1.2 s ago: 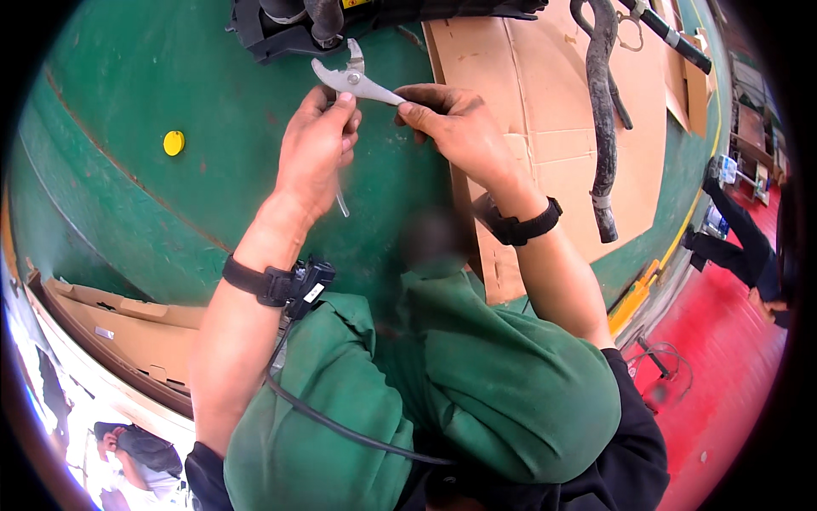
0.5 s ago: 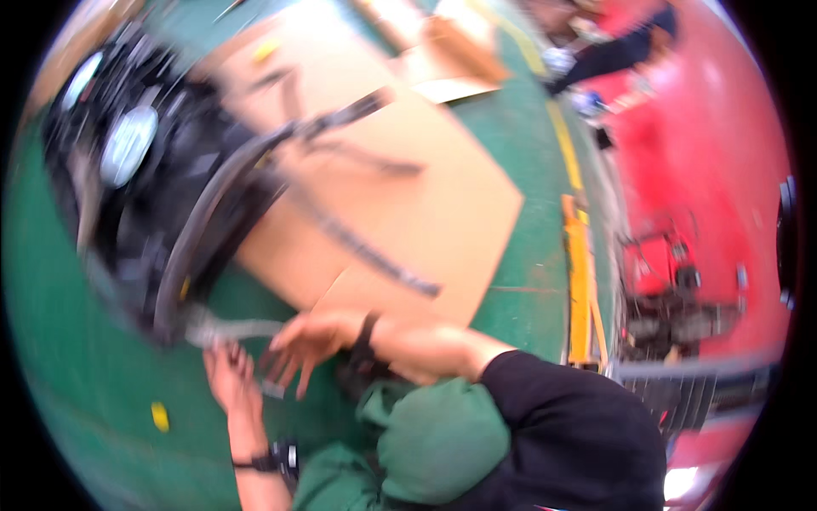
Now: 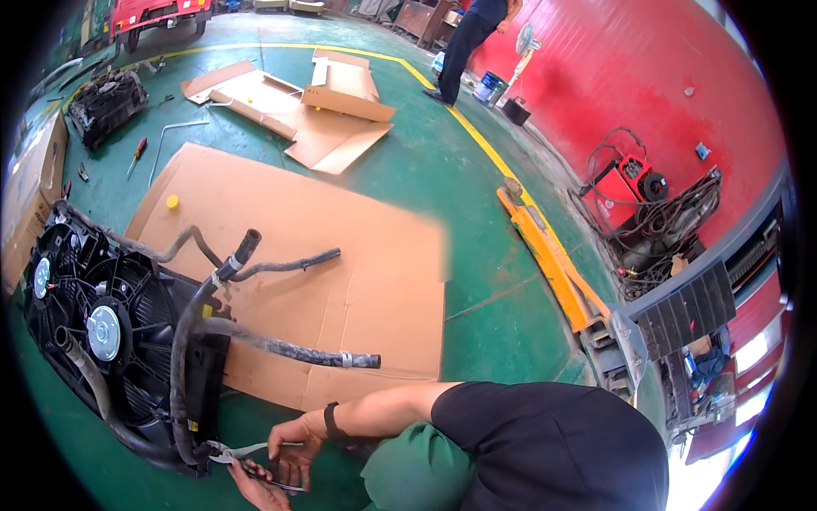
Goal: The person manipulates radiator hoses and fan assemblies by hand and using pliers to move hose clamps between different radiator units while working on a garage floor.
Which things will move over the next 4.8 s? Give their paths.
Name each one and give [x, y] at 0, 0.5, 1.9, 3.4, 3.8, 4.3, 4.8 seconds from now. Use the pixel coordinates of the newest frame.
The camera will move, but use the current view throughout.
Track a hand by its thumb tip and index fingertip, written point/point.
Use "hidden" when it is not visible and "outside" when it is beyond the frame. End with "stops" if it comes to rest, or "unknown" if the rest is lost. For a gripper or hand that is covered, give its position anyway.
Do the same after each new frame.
silver slip-joint pliers: [243, 457] [228, 459] [235, 461] [258, 419] [265, 409] [259, 421] [288, 431]
left hand: [228, 456]/[242, 458] [236, 449]/[244, 451] [244, 452]/[253, 449] outside stops
right hand: [271, 458]/[274, 484] [277, 445]/[273, 469] [285, 454]/[285, 468] [298, 437]/[307, 446] [303, 435]/[308, 450] [294, 444]/[296, 467] [325, 446]/[324, 439]

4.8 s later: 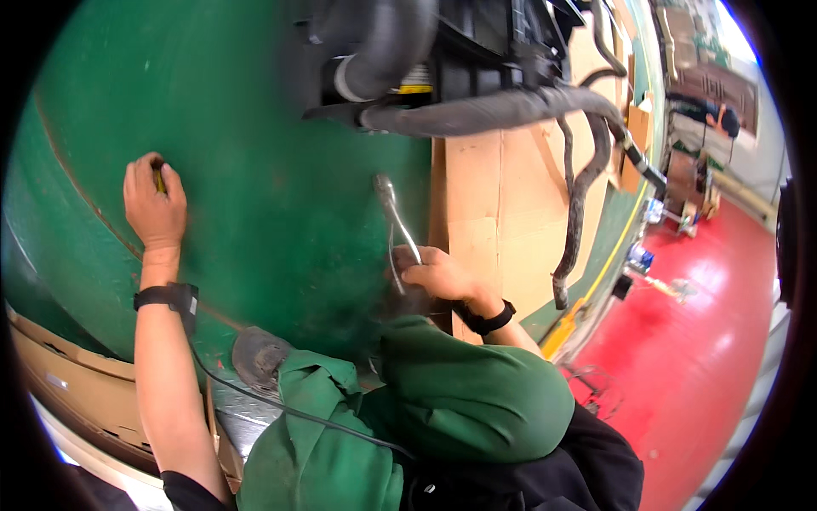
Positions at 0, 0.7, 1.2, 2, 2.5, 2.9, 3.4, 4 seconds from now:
silver slip-joint pliers: [393, 217] [431, 238] [520, 258] [409, 214] [396, 220] [495, 258] [469, 256] [470, 253]
long black rubber hose with metal clamps: [523, 106] [578, 95] [636, 123] [611, 135] [620, 139] [584, 217] [594, 211] [619, 128]
left hand: [162, 163]/[158, 157] [387, 130]/[368, 116] [449, 115]/[441, 74] [484, 300]/[523, 153] [501, 130]/[523, 46] [467, 185]/[513, 153] [474, 183]/[523, 148] [482, 105]/[460, 15]
right hand: [401, 274]/[391, 260] [426, 249]/[422, 220] [570, 96]/[562, 86] [380, 248]/[394, 214] [376, 231]/[389, 209] [458, 275]/[454, 267] [447, 272]/[442, 266] [447, 275]/[439, 264]

